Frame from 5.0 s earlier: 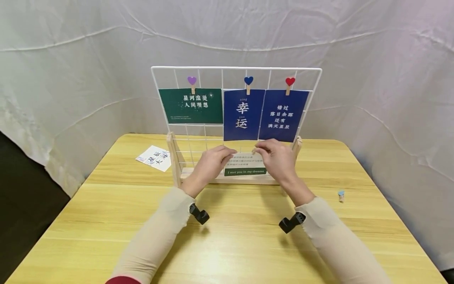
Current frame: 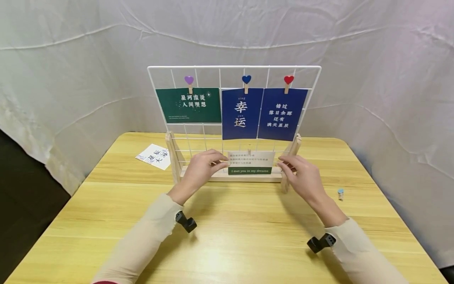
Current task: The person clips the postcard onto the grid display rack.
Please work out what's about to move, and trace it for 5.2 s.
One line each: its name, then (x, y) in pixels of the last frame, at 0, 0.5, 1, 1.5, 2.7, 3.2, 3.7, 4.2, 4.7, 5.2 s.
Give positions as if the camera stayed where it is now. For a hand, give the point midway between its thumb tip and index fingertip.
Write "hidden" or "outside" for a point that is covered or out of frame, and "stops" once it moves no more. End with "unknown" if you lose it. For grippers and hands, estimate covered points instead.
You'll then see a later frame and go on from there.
left hand: (230, 163) (215, 171) (193, 171) (172, 161) (157, 151) (155, 152) (152, 154) (148, 156) (148, 163) (146, 161)
right hand: (280, 162) (288, 167) (304, 171) (319, 174) (338, 181) (339, 186) (339, 191) stops

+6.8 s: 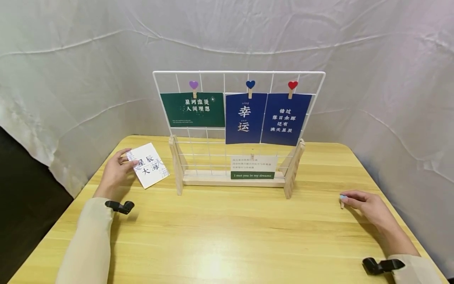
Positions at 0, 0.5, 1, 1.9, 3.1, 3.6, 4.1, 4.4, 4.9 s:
white postcard with black calligraphy: (148, 165) (143, 169) (140, 174) (155, 172) (183, 165) (192, 164) (199, 165) (202, 164) (205, 162)
light blue heart clothespin: (343, 201) (341, 201) (336, 196) (320, 189) (286, 176) (273, 170) (259, 166) (250, 162) (235, 156)
left hand: (135, 155) (131, 155) (130, 154) (143, 154) (170, 150) (179, 150) (189, 150) (192, 149) (196, 148)
right hand: (343, 195) (341, 194) (337, 191) (320, 185) (288, 172) (274, 167) (259, 163) (250, 159) (235, 153)

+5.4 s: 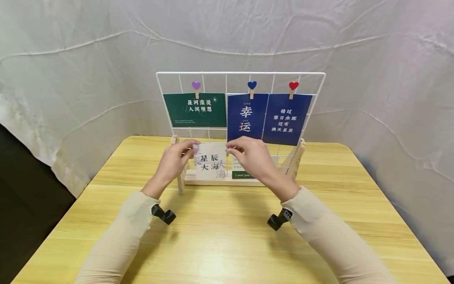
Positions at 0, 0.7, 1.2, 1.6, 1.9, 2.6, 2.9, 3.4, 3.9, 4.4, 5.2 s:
light blue heart clothespin: (228, 150) (218, 144) (212, 141) stops
right hand: (228, 149) (217, 140) (211, 136) (211, 135) (211, 136) (211, 137) (211, 135) (212, 136) (214, 139) (221, 146) (242, 159)

